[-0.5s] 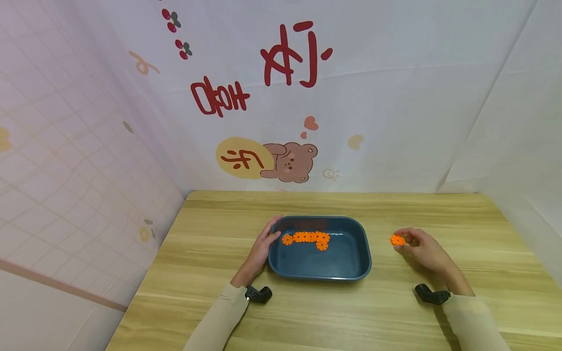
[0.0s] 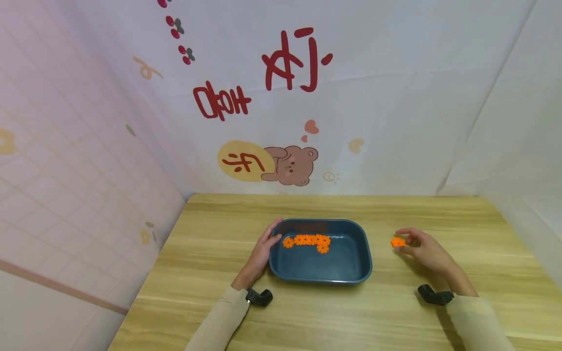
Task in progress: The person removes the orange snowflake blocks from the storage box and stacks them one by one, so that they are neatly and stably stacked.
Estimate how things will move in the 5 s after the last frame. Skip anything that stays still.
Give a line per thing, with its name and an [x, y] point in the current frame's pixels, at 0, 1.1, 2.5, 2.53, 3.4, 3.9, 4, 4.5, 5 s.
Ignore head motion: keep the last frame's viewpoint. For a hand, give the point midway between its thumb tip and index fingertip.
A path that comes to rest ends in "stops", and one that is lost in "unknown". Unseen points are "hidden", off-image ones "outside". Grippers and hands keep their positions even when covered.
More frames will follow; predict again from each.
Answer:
orange snowflake block: [313, 240] [313, 240] [313, 240] [313, 240] [314, 248] [316, 256] [316, 256] [319, 248] [323, 243]
right hand: [397, 242] [339, 223] [313, 245] [313, 245] [315, 251] [318, 256] [318, 255] [322, 250] [323, 242]

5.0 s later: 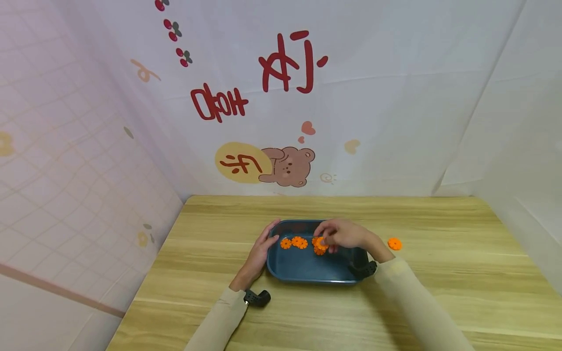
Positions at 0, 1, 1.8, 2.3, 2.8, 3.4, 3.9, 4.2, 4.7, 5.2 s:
orange snowflake block: [321, 243] [340, 235] [370, 229] [386, 230] [393, 235] [395, 239] stops
right hand: [320, 242] [339, 240] [369, 234] [385, 234] [394, 238] [397, 242] stops

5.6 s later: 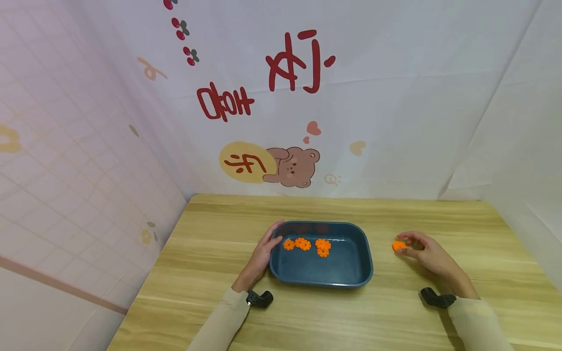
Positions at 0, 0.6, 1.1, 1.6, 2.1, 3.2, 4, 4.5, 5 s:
orange snowflake block: [300, 243] [300, 243] [300, 243] [300, 243] [300, 243] [302, 248] [301, 255] [301, 253] [306, 250]
right hand: [401, 245] [393, 232] [361, 220] [324, 236] [308, 248] [301, 250] [304, 256] [305, 255] [308, 250]

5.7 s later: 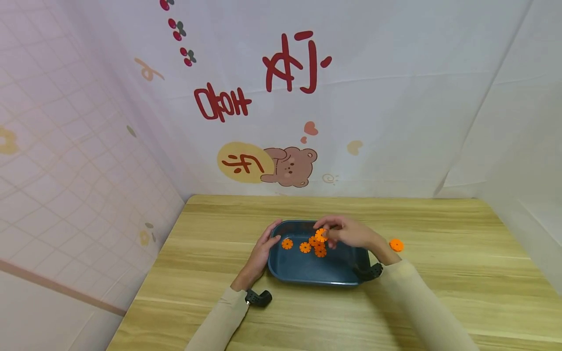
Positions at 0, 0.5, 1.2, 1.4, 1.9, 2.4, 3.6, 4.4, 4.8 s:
orange snowflake block: [321, 235] [335, 228] [348, 230] [354, 231] [376, 232] [396, 234] [399, 241] stops
right hand: [320, 234] [334, 229] [346, 234] [353, 235] [377, 237] [396, 238] [400, 244] [396, 246] [396, 247]

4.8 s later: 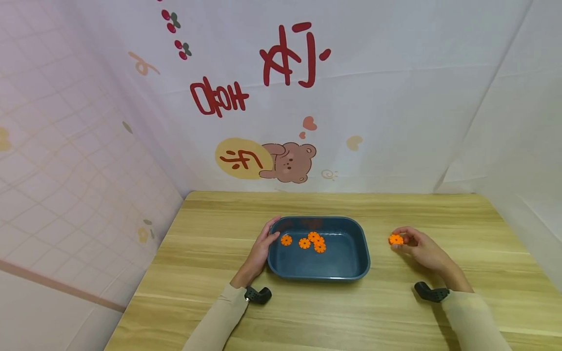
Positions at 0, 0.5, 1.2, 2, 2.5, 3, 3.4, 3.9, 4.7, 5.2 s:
right hand: [396, 243] [396, 242] [398, 239] [373, 217] [338, 216] [312, 235] [304, 245] [304, 246] stops

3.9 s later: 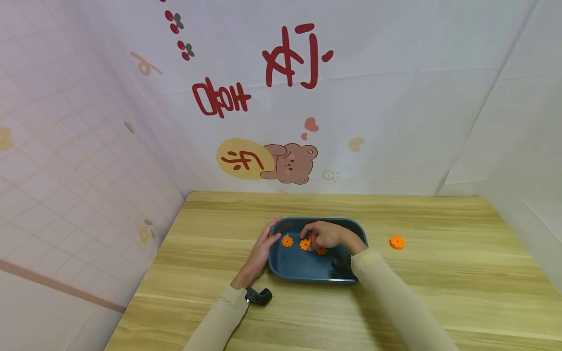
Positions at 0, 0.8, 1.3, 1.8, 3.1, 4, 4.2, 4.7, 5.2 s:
orange snowflake block: [305, 245] [306, 246] [306, 248] [307, 250] [323, 231] [341, 229] [349, 227] [369, 225] [389, 228]
right hand: [306, 247] [306, 249] [306, 251] [307, 252] [321, 235] [341, 236] [348, 233] [369, 229] [388, 232]

